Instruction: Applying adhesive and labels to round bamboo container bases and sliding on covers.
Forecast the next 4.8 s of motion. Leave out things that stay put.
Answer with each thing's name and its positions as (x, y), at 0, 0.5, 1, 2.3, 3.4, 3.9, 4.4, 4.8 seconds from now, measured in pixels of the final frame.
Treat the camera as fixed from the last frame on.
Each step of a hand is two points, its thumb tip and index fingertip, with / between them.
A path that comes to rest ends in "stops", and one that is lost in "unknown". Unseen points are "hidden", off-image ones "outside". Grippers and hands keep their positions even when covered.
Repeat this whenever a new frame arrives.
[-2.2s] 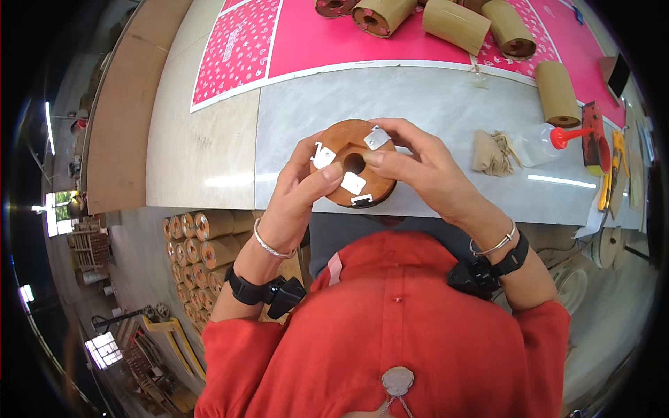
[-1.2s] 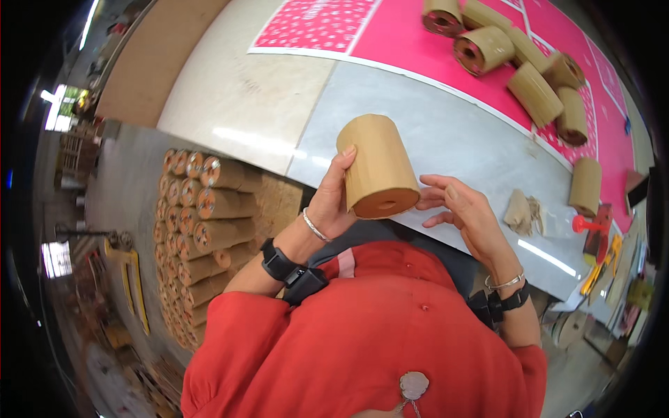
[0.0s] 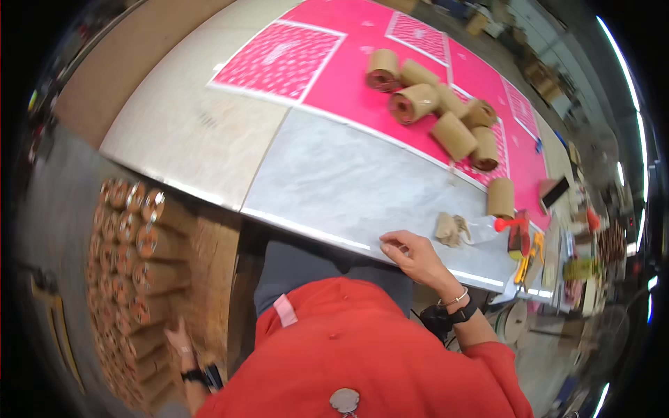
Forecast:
wooden cylinder with metal clips: (454, 136) (454, 136) (447, 136) (422, 194) (422, 194) (417, 209) (406, 220) (422, 206)
brown cardboard sleeve: (454, 136) (454, 136) (447, 136) (428, 189) (439, 144) stops
beige wiping rag: (452, 229) (445, 234) (439, 239) (456, 247) (438, 249) (444, 231) (407, 209) (410, 210)
left hand: (179, 315)/(171, 315) (368, 188)/(373, 153) (435, 128)/(426, 125) (413, 174)/(400, 174) (408, 172)/(397, 142) (412, 238)/(407, 191) (414, 239)/(415, 195) (412, 237)/(412, 196)
right hand: (387, 247)/(387, 239) (433, 244)/(451, 226) (422, 253)/(443, 232) (452, 193)/(452, 203) (429, 255)/(448, 235) (444, 234)/(451, 221) (413, 210)/(414, 199) (412, 216)/(407, 206)

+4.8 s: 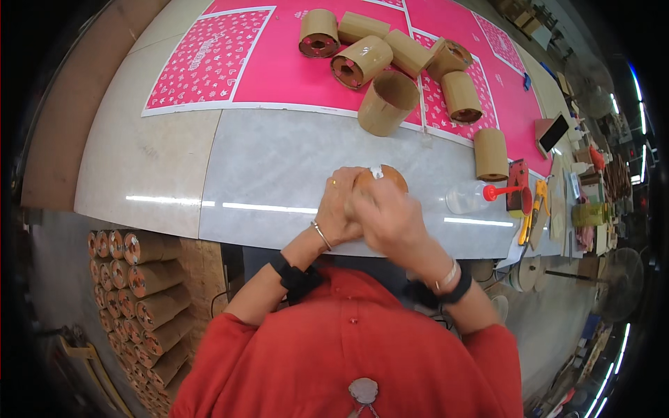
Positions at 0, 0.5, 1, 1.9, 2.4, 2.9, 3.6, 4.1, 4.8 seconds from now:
wooden cylinder with metal clips: (380, 185) (387, 201) (393, 218) stops
beige wiping rag: (363, 196) (391, 205) (417, 213) (419, 222) (409, 217) (402, 223) (401, 234) (403, 184) (417, 173)
left hand: (380, 219)/(368, 174) (380, 221)/(369, 174) (393, 243)/(389, 195) (389, 246)/(382, 196) (389, 246)/(386, 192) stops
right hand: (364, 204)/(354, 196) (352, 184)/(348, 175) (422, 217)/(419, 204) (425, 217)/(428, 210) (410, 214)/(416, 209) (404, 232)/(406, 223) (407, 242)/(408, 237) (397, 182)/(406, 179) (414, 168)/(419, 164)

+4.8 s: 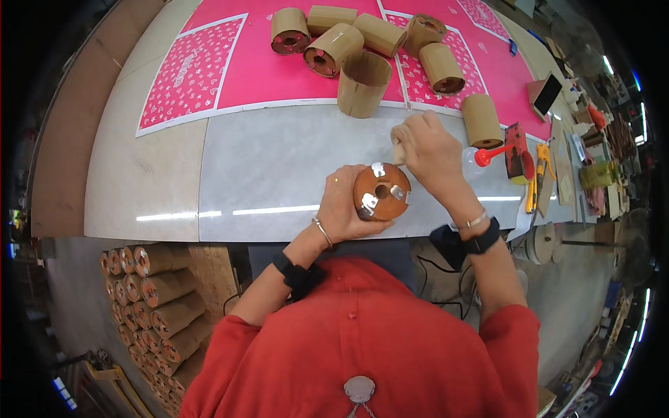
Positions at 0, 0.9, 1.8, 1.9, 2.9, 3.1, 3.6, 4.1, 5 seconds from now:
wooden cylinder with metal clips: (382, 192) (378, 191) (378, 192) (378, 192) (380, 195) (376, 195) (378, 192) (343, 171) (334, 188)
beige wiping rag: (400, 146) (401, 174) (402, 174) (402, 175) (395, 144) (392, 171) (426, 204) (397, 175) hidden
left hand: (387, 222)/(370, 170) (374, 215)/(372, 167) (373, 203)/(365, 161) (372, 203)/(365, 160) (383, 227)/(365, 169) (382, 227)/(363, 168) (379, 227)/(360, 169) (349, 203)/(314, 162) (344, 204)/(320, 173)
right hand: (396, 142)/(400, 137) (406, 163)/(410, 158) (407, 164)/(409, 158) (407, 164)/(409, 158) (390, 136)/(393, 132) (385, 172)/(390, 164) (428, 196)/(430, 190) (401, 166)/(404, 157) (336, 170)/(341, 167)

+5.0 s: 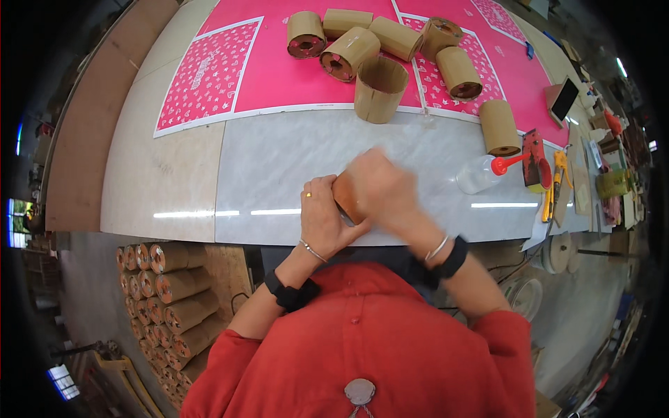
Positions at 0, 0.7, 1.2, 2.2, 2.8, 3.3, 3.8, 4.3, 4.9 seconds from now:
wooden cylinder with metal clips: (352, 193) (372, 187) (391, 180) (379, 192) (390, 185) (391, 184) (387, 197) (396, 199) (361, 184)
beige wiping rag: hidden (393, 154) (351, 194) (394, 159) (344, 199) (350, 200) (407, 169) (422, 168) (418, 174)
left hand: (362, 210)/(339, 178) (369, 219)/(347, 175) (369, 220)/(352, 179) (374, 225)/(350, 179) (373, 222)/(356, 178) (375, 222)/(357, 174) (378, 230)/(360, 179) (382, 233)/(366, 182) (376, 215)/(352, 151)
right hand: (355, 176)/(359, 173) (387, 154)/(392, 148) (358, 184)/(365, 179) (395, 156)/(407, 149) (347, 197)/(358, 194) (356, 190)/(366, 188) (407, 165)/(416, 164) (419, 160)/(428, 161) (412, 165)/(420, 164)

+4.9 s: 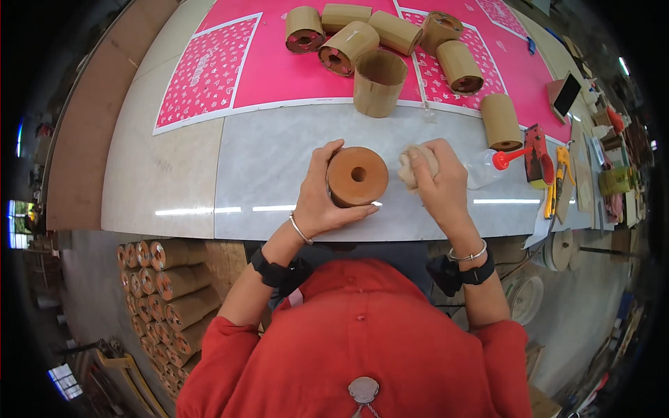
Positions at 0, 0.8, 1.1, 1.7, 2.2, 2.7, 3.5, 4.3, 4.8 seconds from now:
wooden cylinder with metal clips: (358, 178) (375, 183) (372, 183) (367, 184) (369, 181) (404, 171) (434, 193) (407, 202) (398, 204)
brown cardboard sleeve: (378, 84) (378, 84) (378, 84) (378, 84) (378, 84) (378, 84) (359, 107) (329, 186) (319, 202)
beige wiping rag: (416, 167) (376, 148) (330, 175) (371, 167) (424, 160) (443, 156) stops
left hand: (374, 209)/(348, 145) (387, 211)/(368, 155) (383, 213)/(367, 159) (388, 211)/(369, 153) (383, 209)/(362, 154) (402, 187)/(387, 134) (353, 112)/(350, 107) (309, 180)/(318, 169) (307, 214)/(316, 183)
right hand: (409, 159)/(417, 157) (382, 148)/(382, 138) (343, 169)/(347, 162) (375, 167)/(385, 163) (422, 151)/(435, 152) (449, 187)/(413, 166) (454, 202)/(447, 177) (422, 210)/(427, 175) (419, 203)/(417, 177)

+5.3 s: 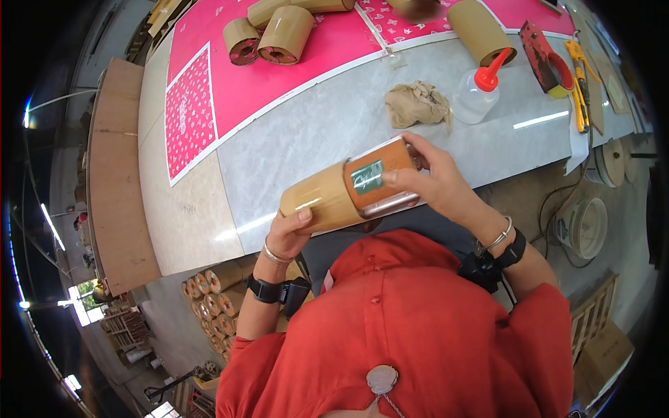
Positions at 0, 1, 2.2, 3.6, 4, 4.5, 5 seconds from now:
wooden cylinder with metal clips: (378, 179) (306, 173) (313, 179) (337, 167) (339, 166) (346, 156) (353, 143)
brown cardboard sleeve: (319, 201) (323, 209) (319, 189) (343, 186) (347, 186) (356, 178) (362, 167)
left hand: (304, 212)/(315, 182) (288, 177)/(286, 146) (298, 191)/(292, 142) (319, 182)/(313, 139) (318, 180)/(316, 140) (325, 174)/(322, 130) (346, 189)/(314, 138)
right hand: (389, 172)/(393, 143) (302, 171)/(310, 121) (323, 164)/(318, 142) (339, 152)/(325, 137) (341, 145)/(330, 129) (348, 137)/(335, 120) (359, 114)/(347, 108)

